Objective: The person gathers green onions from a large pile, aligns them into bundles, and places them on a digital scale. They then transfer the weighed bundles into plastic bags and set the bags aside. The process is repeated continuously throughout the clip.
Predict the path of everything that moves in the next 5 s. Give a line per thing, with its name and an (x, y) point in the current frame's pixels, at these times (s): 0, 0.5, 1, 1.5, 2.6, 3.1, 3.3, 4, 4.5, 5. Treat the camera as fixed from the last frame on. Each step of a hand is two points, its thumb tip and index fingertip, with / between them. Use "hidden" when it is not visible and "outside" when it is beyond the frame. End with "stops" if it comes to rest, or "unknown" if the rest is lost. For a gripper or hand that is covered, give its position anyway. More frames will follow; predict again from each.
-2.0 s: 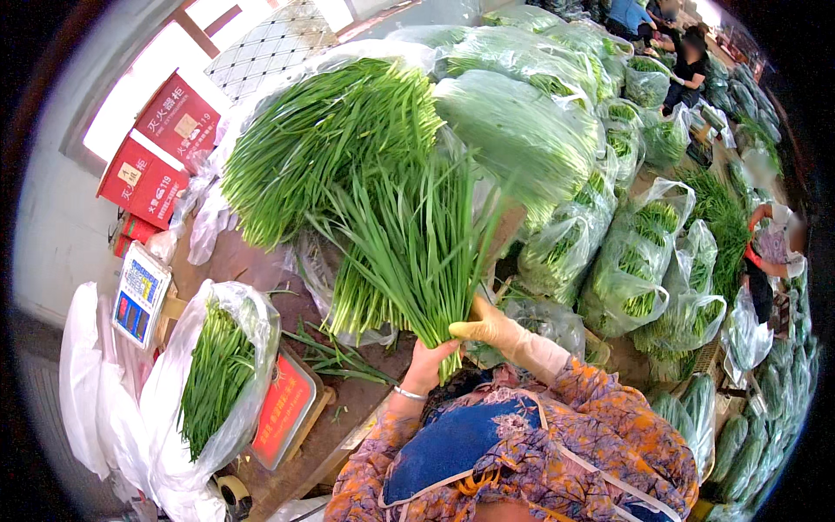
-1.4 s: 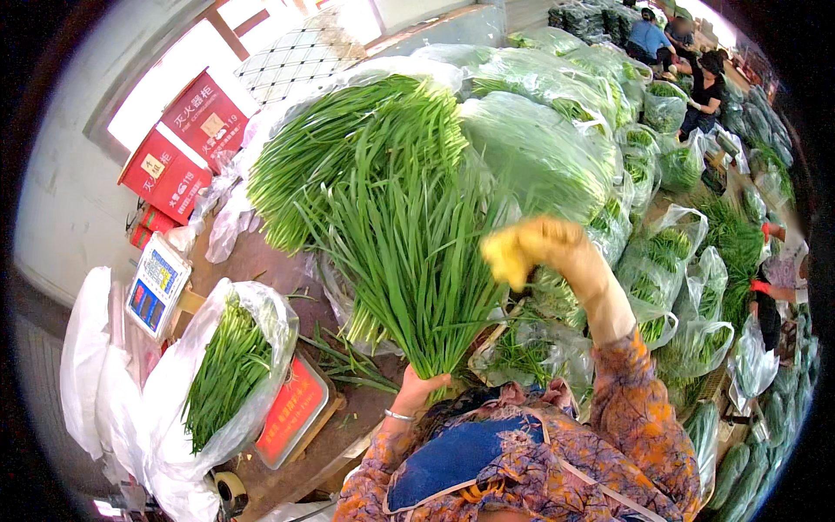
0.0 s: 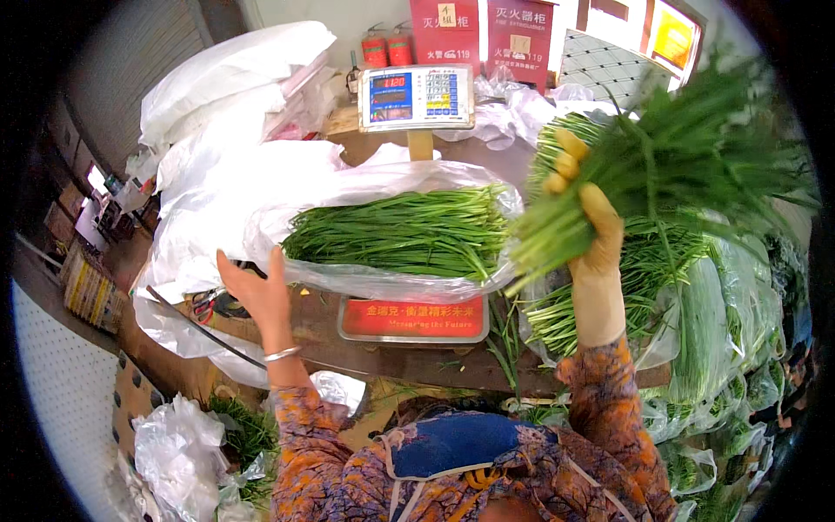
bunch of green onions: (646, 163) (392, 237) (395, 253) (409, 260) (409, 260) (417, 253) (425, 254) (423, 263) stops
clear plastic bag of green onions: (391, 232) (389, 235) (405, 253) stops
single green onion stalk: hidden hidden hidden hidden hidden (513, 174) (592, 225) hidden hidden hidden
left hand: (264, 250)/(218, 248) (259, 222)/(259, 208) (401, 335)/(397, 313) (433, 301)/(435, 260) (430, 310)/(437, 274) (435, 291)/(441, 227) (435, 293)/(441, 230) (431, 294)/(437, 244) (358, 250)/(351, 220) (391, 294)/(393, 280)
right hand: (592, 190)/(566, 142) (443, 250)/(442, 243) (446, 261)/(440, 244) (470, 232)/(471, 223) (466, 227)/(467, 219) (500, 208)/(493, 203) (604, 220)/(593, 214) (526, 348)/(539, 314) (393, 274)/(391, 264) (437, 311)/(425, 295)

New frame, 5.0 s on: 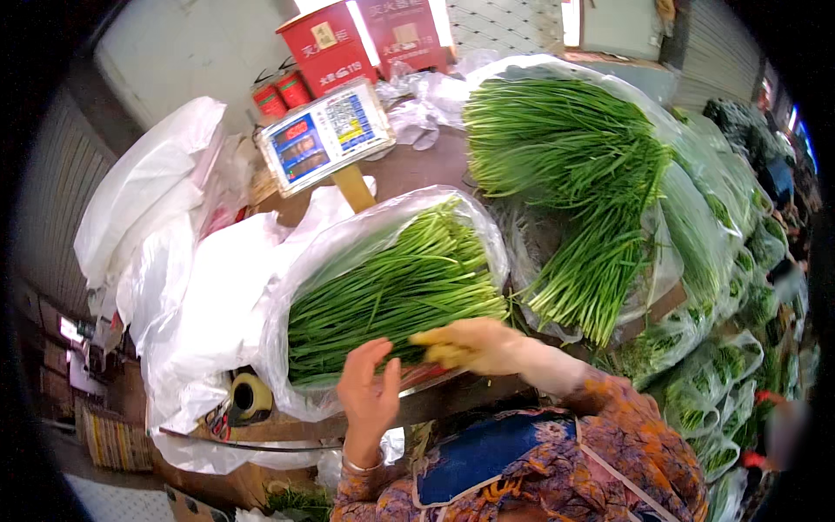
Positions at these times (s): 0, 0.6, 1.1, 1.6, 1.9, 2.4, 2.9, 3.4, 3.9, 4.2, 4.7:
bunch of green onions: hidden (588, 270) (601, 263) (621, 288) (618, 286) (625, 277) (606, 279) (610, 283) (589, 277) (580, 275) (596, 262)
left hand: (392, 361)/(387, 347) (563, 299)/(536, 260) (575, 313)/(566, 288) (602, 318)/(591, 319) (597, 315)/(584, 316) (604, 321)/(587, 316) (598, 331)/(585, 316) (606, 337)/(590, 321) (575, 313)/(563, 299) (554, 317)/(537, 295) (588, 312)/(576, 298)
right hand: (443, 353)/(424, 341) (620, 332)/(622, 322) (601, 310)/(591, 311) (659, 326)/(664, 315) (637, 298)/(633, 304) (649, 337)/(644, 337) (662, 313)/(657, 299) (609, 253)/(612, 251) (663, 358)/(649, 362) (615, 341)/(604, 334) (574, 332)/(566, 329)

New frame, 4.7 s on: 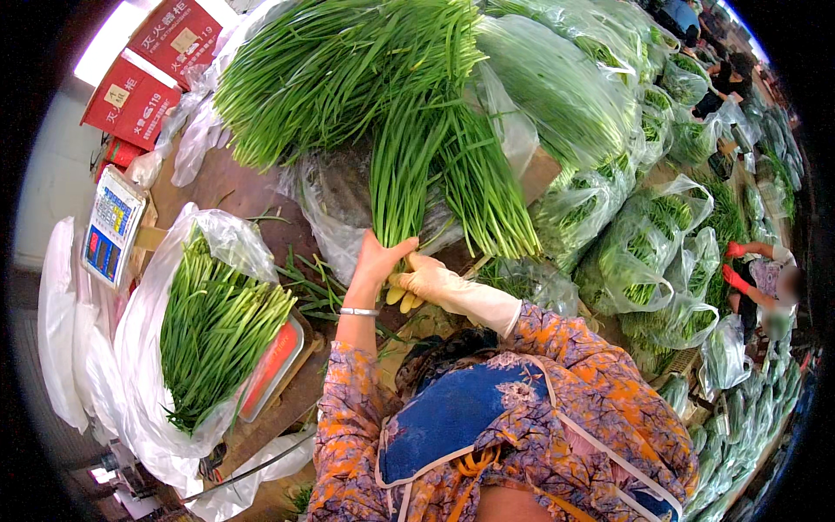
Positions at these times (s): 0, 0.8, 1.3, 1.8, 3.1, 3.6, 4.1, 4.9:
bunch of green onions: (407, 176) (378, 172) (329, 158) (338, 214) (147, 440) stops
clear plastic bag of green onions: (215, 330) (215, 330) (215, 330) (215, 330) (215, 330) (215, 330) (206, 350) (198, 340)
left hand: (413, 241)/(399, 228) (360, 205)/(361, 209) (314, 219)/(319, 209) (339, 293)/(342, 282) (164, 434)/(149, 423) (189, 464)/(184, 450) (162, 454)/(159, 448) (142, 393)/(112, 388)
right hand: (393, 277)/(393, 271) (371, 240)/(366, 242) (427, 232)/(414, 232) (364, 242)/(331, 250) (218, 335)/(181, 302) (278, 236)/(300, 210) (269, 219)/(270, 222) (190, 286)/(181, 265)

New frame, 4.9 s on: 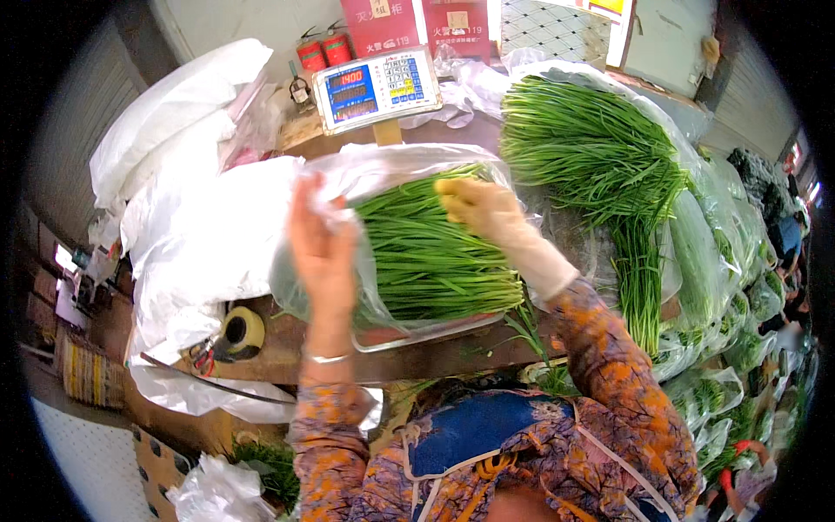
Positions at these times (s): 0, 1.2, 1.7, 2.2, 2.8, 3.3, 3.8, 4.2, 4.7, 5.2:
clear plastic bag of green onions: (404, 241) (431, 235) (411, 198) (415, 204) (519, 271) (480, 273) (487, 265) (512, 288) (482, 240) (544, 275)
left hand: (351, 222)/(309, 181) (320, 219)/(318, 195) (166, 105)/(166, 85) (165, 58)/(169, 74) (503, 122)/(542, 146) (368, 246)/(379, 244) (350, 211)/(366, 194) (403, 254)/(446, 232) (350, 182)/(386, 167) (408, 273)/(410, 256)
right hand: (452, 199)/(452, 177) (529, 222)/(537, 220) (611, 75)/(595, 73) (652, 89)/(632, 80) (543, 109)/(496, 148) (548, 234)/(540, 237) (589, 216)/(577, 239) (473, 223)/(472, 187) (452, 329)/(459, 314) (489, 386)/(490, 376)

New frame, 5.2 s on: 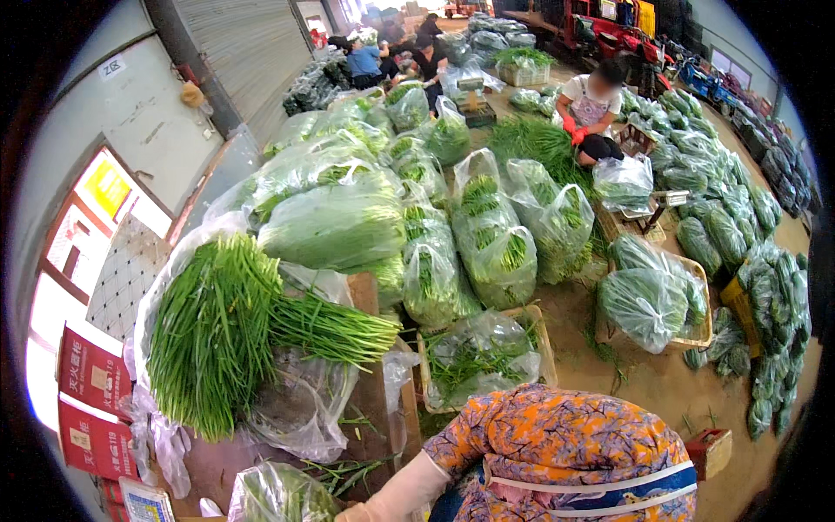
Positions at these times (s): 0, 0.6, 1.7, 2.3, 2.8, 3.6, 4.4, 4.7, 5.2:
clear plastic bag of green onions: (284, 496) (312, 480) (716, 259) (714, 277) stops
left hand: outside outside (595, 318)/(590, 314) (573, 374)/(568, 363) (518, 466)/(501, 464) outside outside unknown
right hand: outside outside (700, 270)/(704, 269) (614, 319)/(610, 309) (554, 380)/(538, 370) (448, 436)/(454, 432) (457, 504)/(457, 509) (480, 520)/(472, 520) outside

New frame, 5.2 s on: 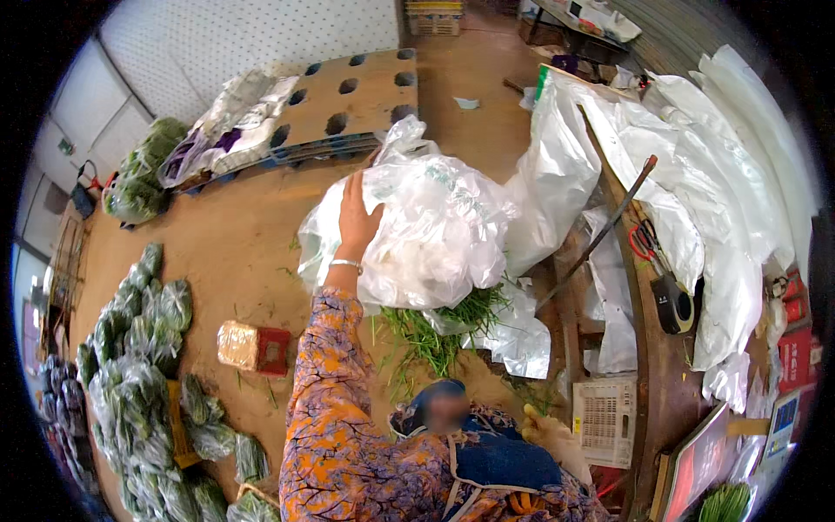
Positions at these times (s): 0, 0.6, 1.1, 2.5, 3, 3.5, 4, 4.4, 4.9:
empty clear plastic bag: (424, 209) (487, 152) (479, 229) (652, 442) (683, 488) outside outside outside outside
left hand: (373, 200)/(364, 181) (426, 145)/(430, 142) (408, 236)/(396, 205) (649, 369)/(650, 374) (699, 443)/(699, 448) (697, 463)/(693, 466) outside (663, 521)/outside outside
right hand: (526, 428)/(528, 415) (550, 340)/(546, 317) (562, 244)/(559, 245) (688, 502)/(689, 501) (660, 498)/(655, 486) outside outside outside outside

